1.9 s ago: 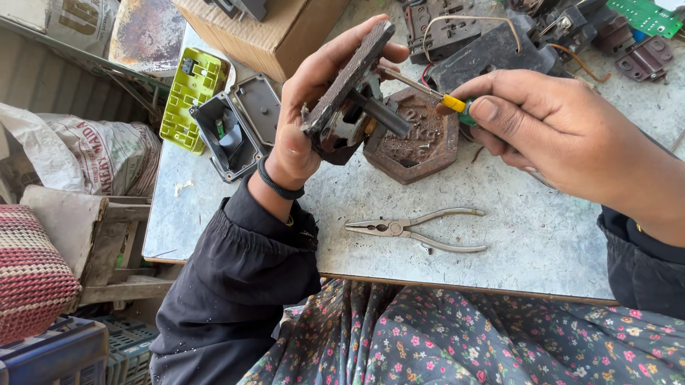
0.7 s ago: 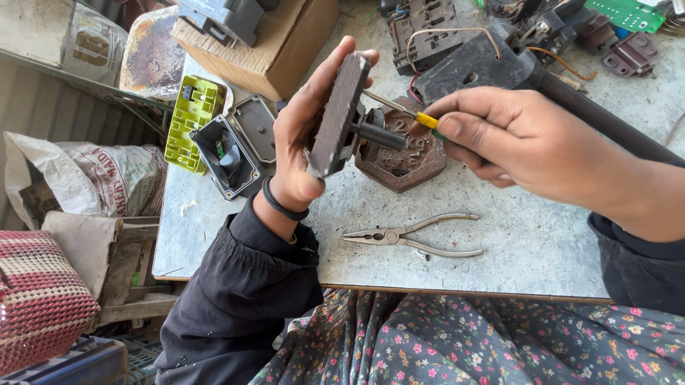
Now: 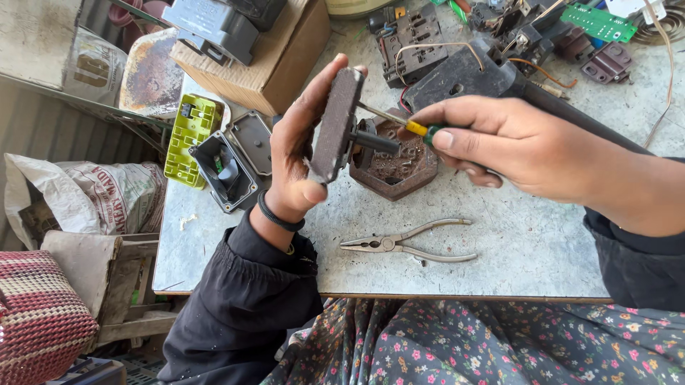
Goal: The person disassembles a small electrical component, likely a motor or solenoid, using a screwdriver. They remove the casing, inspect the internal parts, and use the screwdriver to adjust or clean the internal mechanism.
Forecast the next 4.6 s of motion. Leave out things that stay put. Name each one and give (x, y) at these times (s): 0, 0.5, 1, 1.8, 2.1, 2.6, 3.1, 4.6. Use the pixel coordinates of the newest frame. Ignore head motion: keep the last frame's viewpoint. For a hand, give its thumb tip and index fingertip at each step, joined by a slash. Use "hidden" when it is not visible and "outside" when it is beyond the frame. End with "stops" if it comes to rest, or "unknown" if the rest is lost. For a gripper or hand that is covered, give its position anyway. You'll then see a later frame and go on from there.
green and yellow screwdriver: (415, 128) (428, 111) (419, 111) (424, 116) (416, 115) (417, 115) (412, 111) (442, 99)
black plastic speaker casing: (337, 126) (345, 126) (334, 131) (337, 126) (334, 121) (336, 123) (331, 117) (354, 129)
rusty metal speaker frame: hidden hidden hidden hidden hidden hidden (342, 140) (370, 157)
left hand: (308, 204)/(335, 67) (317, 203)/(340, 73) (301, 207)/(334, 71) (311, 197)/(337, 71) (311, 192)/(332, 69) (311, 193)/(332, 66) (304, 189)/(332, 68) (326, 200)/(343, 84)
right hand: (434, 145)/(404, 126) (437, 131)/(429, 93) (452, 118)/(420, 99) (434, 137)/(439, 100) (446, 136)/(434, 113) (439, 137)/(436, 110) (440, 138)/(425, 104) (451, 108)/(449, 89)

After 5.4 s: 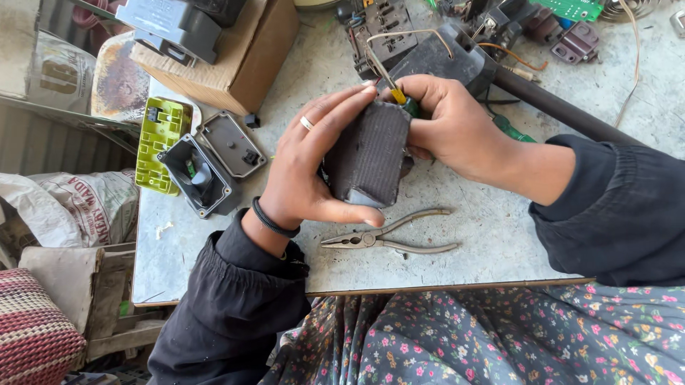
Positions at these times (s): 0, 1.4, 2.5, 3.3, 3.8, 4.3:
green and yellow screwdriver: (398, 96) (387, 133) (403, 132) (392, 153) (403, 150) (392, 155)
black plastic speaker casing: (369, 152) (308, 107) (255, 118) (269, 116) (274, 112) (320, 116)
rusty metal speaker frame: hidden (341, 141) (274, 133) (285, 136) (296, 132) (361, 140)
round speaker magnet: hidden (378, 149) (378, 141) (361, 158) (365, 158) hidden
left hand: (384, 227)/(365, 91) (298, 173)/(296, 62) (182, 121)/(279, 76) (200, 128)/(291, 70) (249, 143)/(258, 57) (339, 194)/(302, 70)
right hand: (388, 128)/(375, 112) (361, 174)/(364, 115) (389, 173)/(355, 123) (367, 181)/(354, 121) (367, 183)/(361, 139) (369, 187)/(352, 108)

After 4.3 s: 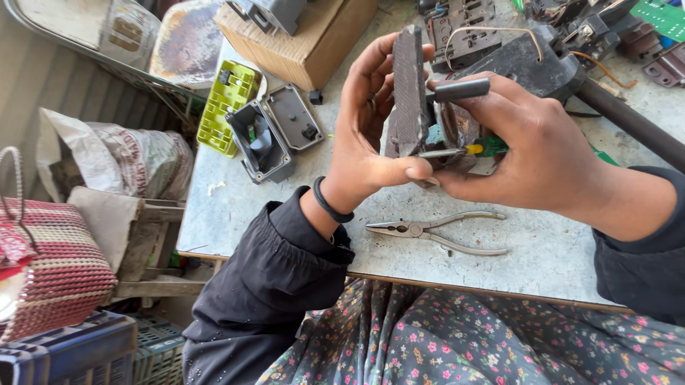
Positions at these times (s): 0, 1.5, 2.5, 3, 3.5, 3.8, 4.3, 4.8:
green and yellow screwdriver: (474, 149) (455, 185) (462, 141) (459, 144) (456, 146) (454, 146) (452, 133) (465, 128)
black plastic speaker casing: (408, 94) (371, 122) (382, 138) (375, 141) (361, 114) (373, 107) (375, 93) (390, 93)
rusty metal speaker frame: (444, 126) (391, 136) (387, 137) (384, 139) (375, 134) (382, 134) (385, 128) (391, 129)
left hand: (417, 180)/(392, 42) (366, 160)/(346, 95) (388, 118)/(381, 115) (380, 115)/(375, 111) (367, 118)/(372, 89) (370, 122)/(374, 86) (374, 111)/(381, 75) (384, 113)/(384, 77)
right hand: (439, 179)/(441, 90) (463, 190)/(432, 187) (473, 153)/(454, 126) unknown

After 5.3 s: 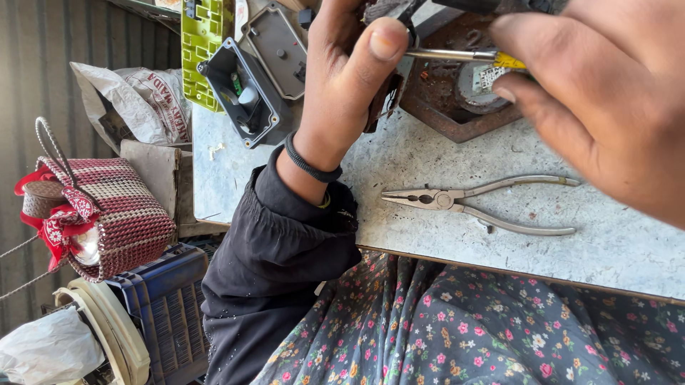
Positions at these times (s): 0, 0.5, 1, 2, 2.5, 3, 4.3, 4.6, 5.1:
green and yellow screwdriver: (508, 61) (505, 50) (501, 64) (500, 58) (483, 51) hidden (529, 48) (525, 63) (541, 138)
black plastic speaker casing: (396, 16) (392, 16) (394, 21) (388, 29) (386, 32) (397, 29) outside outside (391, 45)
rusty metal speaker frame: (390, 91) (388, 86) (391, 75) (392, 72) (389, 77) (401, 88) (442, 27) (396, 25) (464, 48)
left hand: (381, 44)/outside (376, 39)/outside (372, 35)/outside (365, 25)/(387, 12) (362, 32)/(387, 4) (381, 43)/(398, 1) (403, 80)/outside (410, 103)/outside (477, 180)/outside
right hand: (518, 88)/(503, 42) (532, 85)/(521, 33) (538, 103)/(527, 63) (518, 80)/(499, 42) (526, 89)/(497, 46) unknown

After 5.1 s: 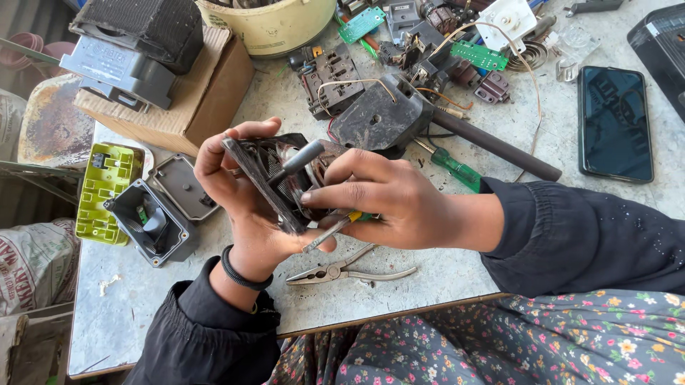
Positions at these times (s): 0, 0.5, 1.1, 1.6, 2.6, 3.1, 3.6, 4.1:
green and yellow screwdriver: (354, 216) (364, 243) (369, 180) (363, 145) (361, 164) (379, 120) (371, 184) (370, 191)
black plastic speaker casing: (268, 182) (293, 200) (224, 141) (223, 143) (220, 157) (222, 156) (208, 157) (226, 144)
rusty metal speaker frame: (308, 182) (322, 176) (333, 167) (319, 205) (325, 187) (326, 136) (331, 184) (333, 182)
left hand: (332, 246)/(226, 139) (345, 266)/(249, 152) (244, 185)/(179, 105) (155, 136)/(217, 103) (144, 134)/(224, 110) (159, 135)/(208, 99) (126, 136)/(202, 103) (194, 129)/(203, 111)
right hand: (334, 228)/(312, 199) (347, 237)/(327, 220) (347, 172)/(346, 153) (351, 155)/(350, 141) (350, 171)/(332, 155) (350, 135)/(361, 128) (368, 190)/(345, 163) (367, 203)/(348, 167)

